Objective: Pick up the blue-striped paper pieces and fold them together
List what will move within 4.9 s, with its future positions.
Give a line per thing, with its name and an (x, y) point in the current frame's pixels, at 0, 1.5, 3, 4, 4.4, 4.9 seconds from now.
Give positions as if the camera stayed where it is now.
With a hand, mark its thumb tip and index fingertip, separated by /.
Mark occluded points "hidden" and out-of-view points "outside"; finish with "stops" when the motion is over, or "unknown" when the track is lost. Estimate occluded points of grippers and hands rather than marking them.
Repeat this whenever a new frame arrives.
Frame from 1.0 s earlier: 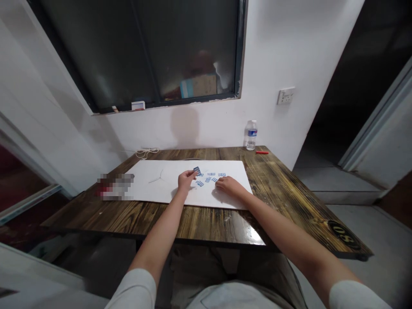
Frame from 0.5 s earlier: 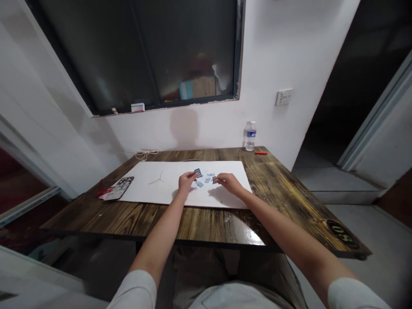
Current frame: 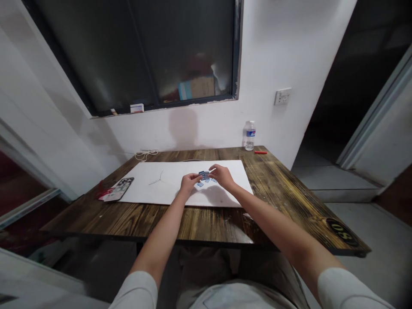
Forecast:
right hand: (208, 176)/(209, 171) (217, 179)/(216, 179) (209, 172)/(204, 170) (204, 177)/(206, 178) (216, 166)/(214, 167) (221, 175)/(222, 173)

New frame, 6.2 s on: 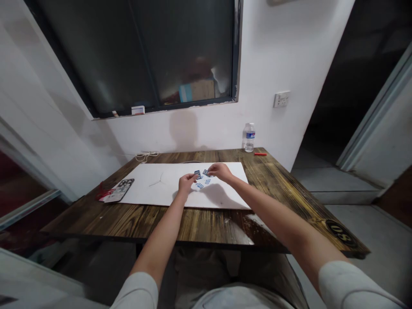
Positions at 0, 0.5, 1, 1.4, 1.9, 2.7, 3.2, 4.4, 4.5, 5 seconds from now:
blue-striped paper piece: (200, 185) (200, 185) (200, 185) (200, 184) (201, 183) (205, 178) hidden hidden hidden hidden
blue-striped paper piece: hidden hidden hidden hidden hidden hidden (202, 186) (201, 176) (201, 175) hidden
left hand: (199, 175)/(197, 176) (203, 178)/(201, 179) (195, 172)/(193, 173) (193, 172)/(191, 173) (196, 173)/(193, 174) (205, 181)/(202, 181) (197, 174)/(194, 175) stops
right hand: (207, 174)/(208, 173) (202, 176)/(205, 179) (199, 183)/(197, 181) (196, 192)/(196, 190) (204, 181)/(201, 181) (206, 177)/(208, 179) (204, 190)/(200, 185) (204, 175)/(203, 175) (203, 177)/(202, 178) (203, 179)/(199, 177)

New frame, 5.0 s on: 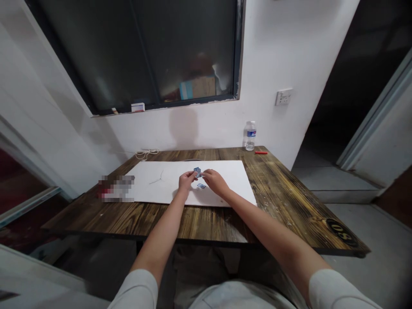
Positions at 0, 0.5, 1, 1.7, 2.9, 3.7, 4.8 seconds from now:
blue-striped paper piece: (202, 186) (202, 186) (200, 187) (200, 173) hidden hidden hidden
right hand: (203, 177)/(199, 175) (203, 187)/(204, 187) (203, 186)/(203, 187) (203, 174)/(203, 177) (202, 177)/(201, 179) (209, 183)/(210, 182) (202, 172)/(204, 174)

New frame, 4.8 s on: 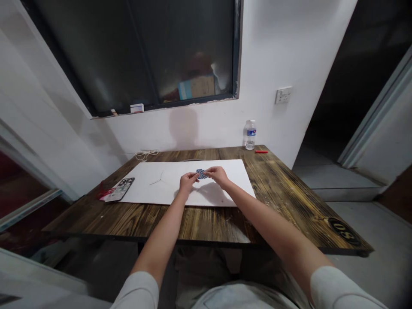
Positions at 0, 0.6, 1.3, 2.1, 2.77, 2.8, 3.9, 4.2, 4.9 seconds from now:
blue-striped paper piece: hidden hidden (212, 174) (208, 174) (203, 174) (203, 174) hidden hidden hidden
blue-striped paper piece: hidden hidden hidden hidden hidden hidden (197, 189) (196, 189) (202, 175)
right hand: (202, 172)/(204, 174) (201, 173)/(205, 176) (214, 174)/(212, 171) (217, 176)/(215, 177) (206, 174)/(201, 172) (206, 174)/(201, 172) (201, 191)/(200, 191) (200, 191)/(199, 190) (202, 176)/(202, 172)

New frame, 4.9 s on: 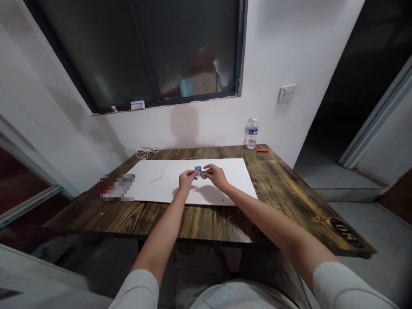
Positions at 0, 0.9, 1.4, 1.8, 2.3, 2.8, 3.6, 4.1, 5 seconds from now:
right hand: (203, 174)/(203, 171) (207, 165)/(207, 168) (208, 172)/(205, 170) (209, 173)/(209, 174) (209, 174)/(211, 175) (209, 174)/(208, 174) (200, 169)/(204, 171) (200, 173)/(206, 174) (206, 179)/(205, 179)

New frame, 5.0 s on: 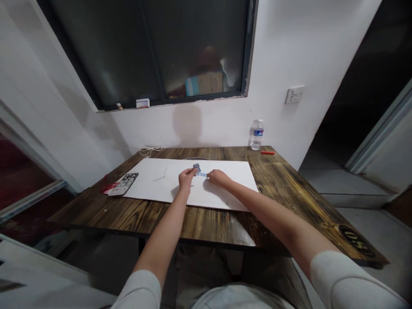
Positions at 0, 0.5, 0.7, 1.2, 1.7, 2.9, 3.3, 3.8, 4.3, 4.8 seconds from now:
blue-striped paper piece: (201, 174) (201, 174) (201, 174) (201, 174) (201, 174) (202, 175) (201, 162) (204, 169) hidden hidden
right hand: (210, 179)/(209, 179) (211, 173)/(209, 174) (206, 168)/(206, 169) (202, 170)/(205, 171) (205, 171)/(205, 172) (203, 177)/(203, 174) (201, 163)/(203, 164) (203, 166)/(206, 170) (210, 170)/(212, 171) (214, 183)/(212, 177)

